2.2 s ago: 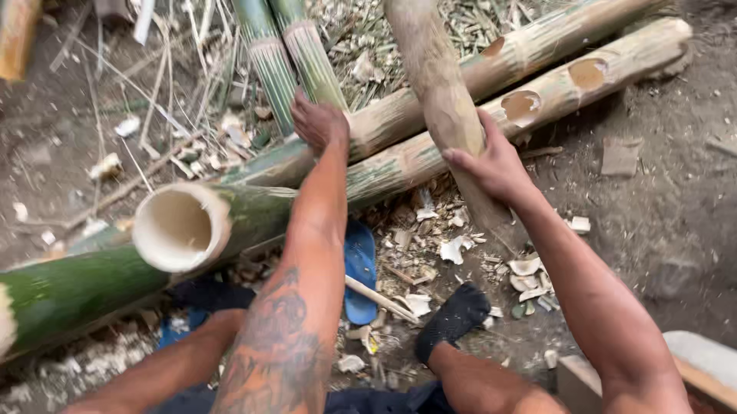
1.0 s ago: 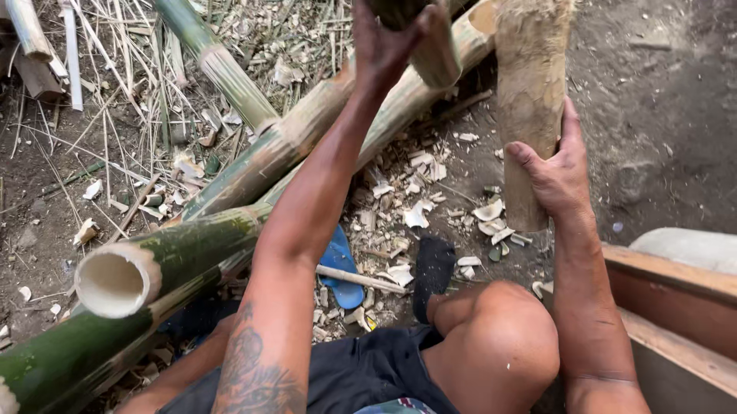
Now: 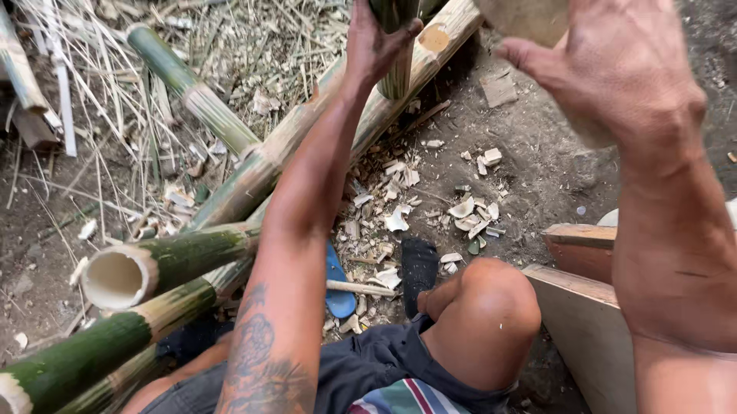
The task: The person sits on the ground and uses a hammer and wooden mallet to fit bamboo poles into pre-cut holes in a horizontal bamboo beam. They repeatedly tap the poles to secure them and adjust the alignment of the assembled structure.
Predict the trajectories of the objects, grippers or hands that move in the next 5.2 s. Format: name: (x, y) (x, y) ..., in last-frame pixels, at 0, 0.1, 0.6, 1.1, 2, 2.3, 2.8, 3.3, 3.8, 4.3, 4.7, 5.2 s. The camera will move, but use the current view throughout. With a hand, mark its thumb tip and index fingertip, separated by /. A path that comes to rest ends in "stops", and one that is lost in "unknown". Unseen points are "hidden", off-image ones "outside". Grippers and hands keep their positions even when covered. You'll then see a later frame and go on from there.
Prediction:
wooden mallet club: (536, 23) (536, 22) (484, 32) (446, 40) (397, 89) (537, 62) (581, 81) (605, 47) outside outside (654, 14) outside
short green bamboo pole: (395, 23) (394, 29) (388, 29) (376, 39) (428, 16) stops
short green bamboo pole: (193, 92) (193, 92) (193, 92) (193, 92) (190, 85) (268, 101) (371, 36) outside outside outside outside outside
left hand: (421, 21)/outside (412, 18)/outside (400, 34)/outside (378, 59)/(357, 11) (278, 129)/(267, 126) (325, 143)/(324, 119) (468, 5)/outside outside outside outside (478, 37)/(471, 9) (413, 156)/(407, 142)
right hand: (506, 61)/outside (507, 57)/outside (469, 68)/outside (449, 86)/outside (416, 201)/(460, 125) (481, 193)/(581, 127) (517, 188)/(604, 139) (542, 153)/(649, 96) outside outside outside outside

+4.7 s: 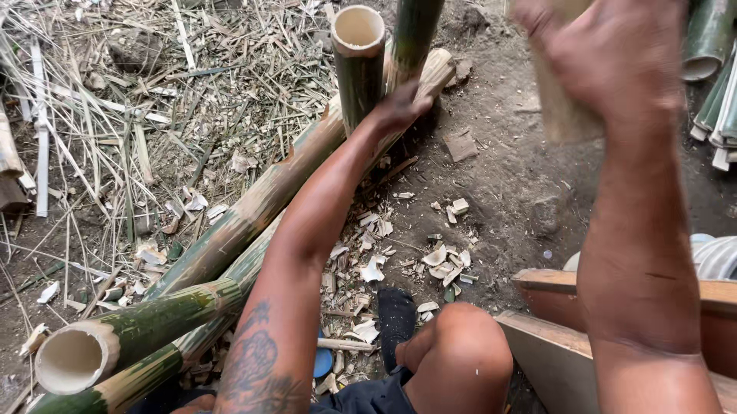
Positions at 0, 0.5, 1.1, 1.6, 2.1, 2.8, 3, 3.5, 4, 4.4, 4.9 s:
wooden mallet club: (562, 86) (537, 45) (507, 40) (330, 135) (320, 25) (327, 163) (348, 218) (359, 237) stops
short green bamboo pole: (415, 34) (420, 70) stops
long bamboo beam with holes: (219, 247) (219, 247) (219, 247) (219, 247) (219, 247) (219, 247) (219, 247) (219, 247) (181, 295) (214, 272) (156, 261)
left hand: (433, 100)/(426, 77) (381, 206)/(377, 192) (349, 230)/(344, 217) (260, 228)/(240, 198) (262, 248)/(229, 225) (271, 265)/(255, 244) (287, 298)/(283, 263) (249, 327)/(252, 317) (139, 346)/(136, 326) (195, 310)/(177, 296) (112, 328)/(115, 328)
right hand: (533, 43)/outside (510, 71)/(578, 13) (490, 70)/(552, 1) (322, 113)/(331, 57) (291, 19)/(330, 36) (312, 228)/(355, 194) (328, 273)/(368, 253) (289, 229)/(289, 230) (238, 237)/(248, 239) (249, 227)/(267, 230) (208, 202)/(180, 204)

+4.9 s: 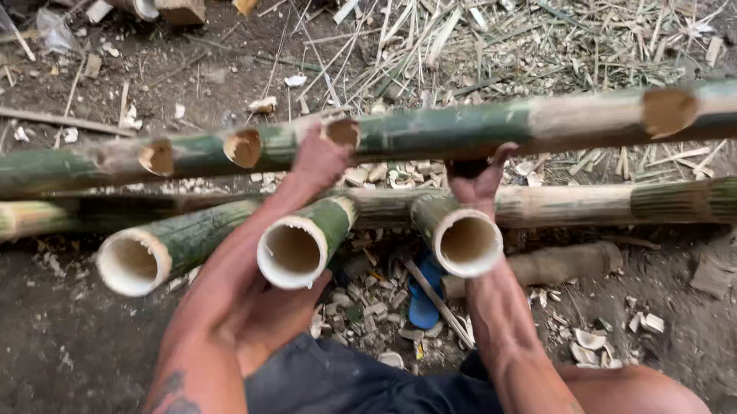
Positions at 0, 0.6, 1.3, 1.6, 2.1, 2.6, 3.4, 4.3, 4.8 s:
long bamboo beam with holes: (397, 135) (377, 104) (350, 89) (380, 82) (415, 105) (418, 83) (380, 80) (376, 80) (352, 80)
left hand: (351, 155)/(348, 155) (186, 152)/(224, 123) (152, 221)/(194, 172) (84, 246)/(102, 193) (186, 250)/(212, 197) (207, 197)/(240, 129) (178, 187)/(227, 120) (152, 205)/(174, 130) (124, 220)/(154, 134)
right hand: (520, 150)/(478, 122) (668, 118)/(625, 68) outside outside outside outside outside/(692, 172) (703, 133)/(694, 123) (696, 179)/(664, 89)

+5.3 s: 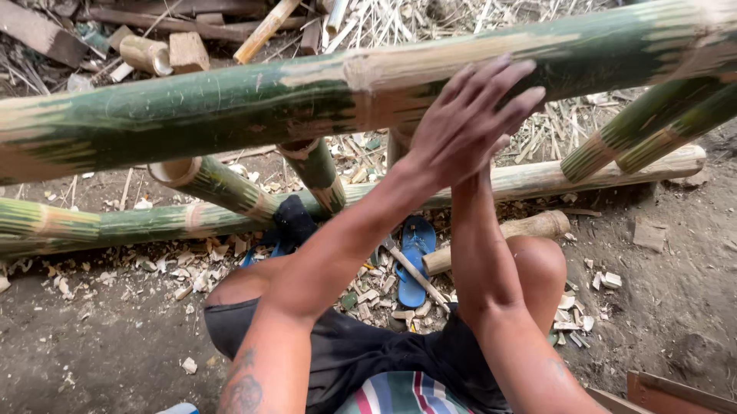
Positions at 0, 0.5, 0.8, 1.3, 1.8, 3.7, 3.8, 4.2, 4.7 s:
wooden mallet club: (509, 236) (509, 236) (509, 236) (509, 236) (509, 236) (509, 236) (524, 244) (536, 235) (658, 147)
long bamboo beam with holes: (322, 98) (310, 107) (311, 105) (315, 111) (308, 112) (299, 103) stops
left hand: (510, 134)/(541, 85) (481, 121)/(514, 26) (464, 112)/(507, 34) (466, 130)/(501, 35) (494, 90)/(574, 18) (534, 96)/(540, 28) unknown
right hand: (539, 107)/(504, 61) (520, 114)/(470, 79) (607, 90)/(558, 53) (604, 74)/(557, 45) (605, 79)/(575, 49) (495, 256)/(501, 249) (446, 256)/(470, 267) (445, 255)/(457, 261) (588, 197)/(623, 192)

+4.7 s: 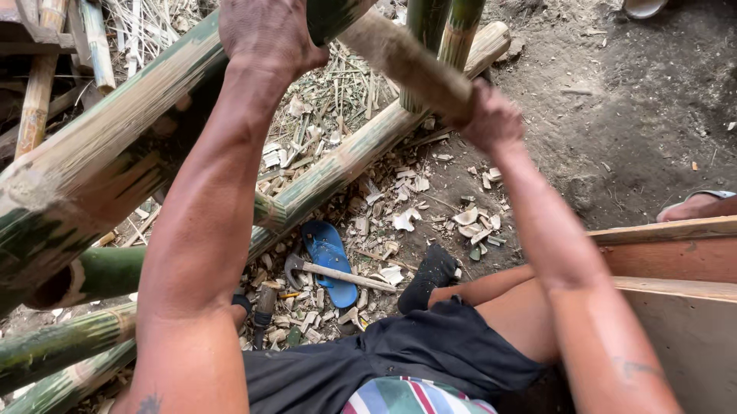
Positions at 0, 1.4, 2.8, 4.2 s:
wooden mallet club: (397, 58) (485, 68) (466, 10) outside
left hand: (322, 58)/(284, 2) (328, 50)/(286, 21) (318, 69)/outside (311, 60)/outside
right hand: (443, 111)/(468, 91) (464, 123)/(493, 116) (411, 102)/(434, 110) (476, 4)/outside

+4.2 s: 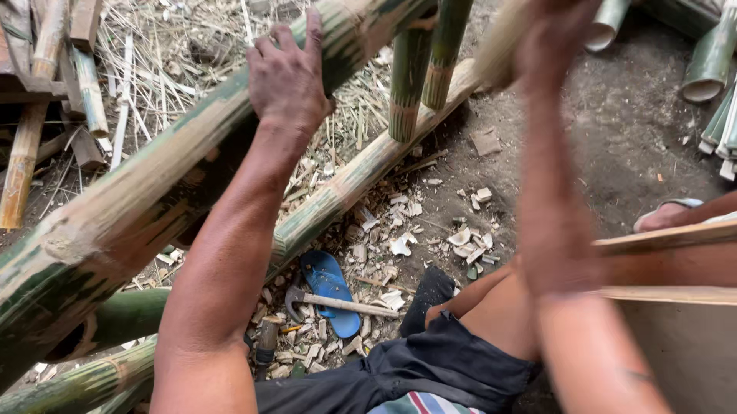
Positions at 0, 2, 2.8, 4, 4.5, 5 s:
wooden mallet club: (503, 46) hidden (580, 16) hidden hidden (576, 1)
long bamboo beam with holes: (81, 247) (87, 239) (79, 250) (117, 219) (117, 235) (152, 207)
left hand: (314, 95)/(306, 2) (325, 94)/(313, 0) (300, 61)/outside (335, 50)/outside (332, 73)/(343, 28) (344, 63)/(355, 19)

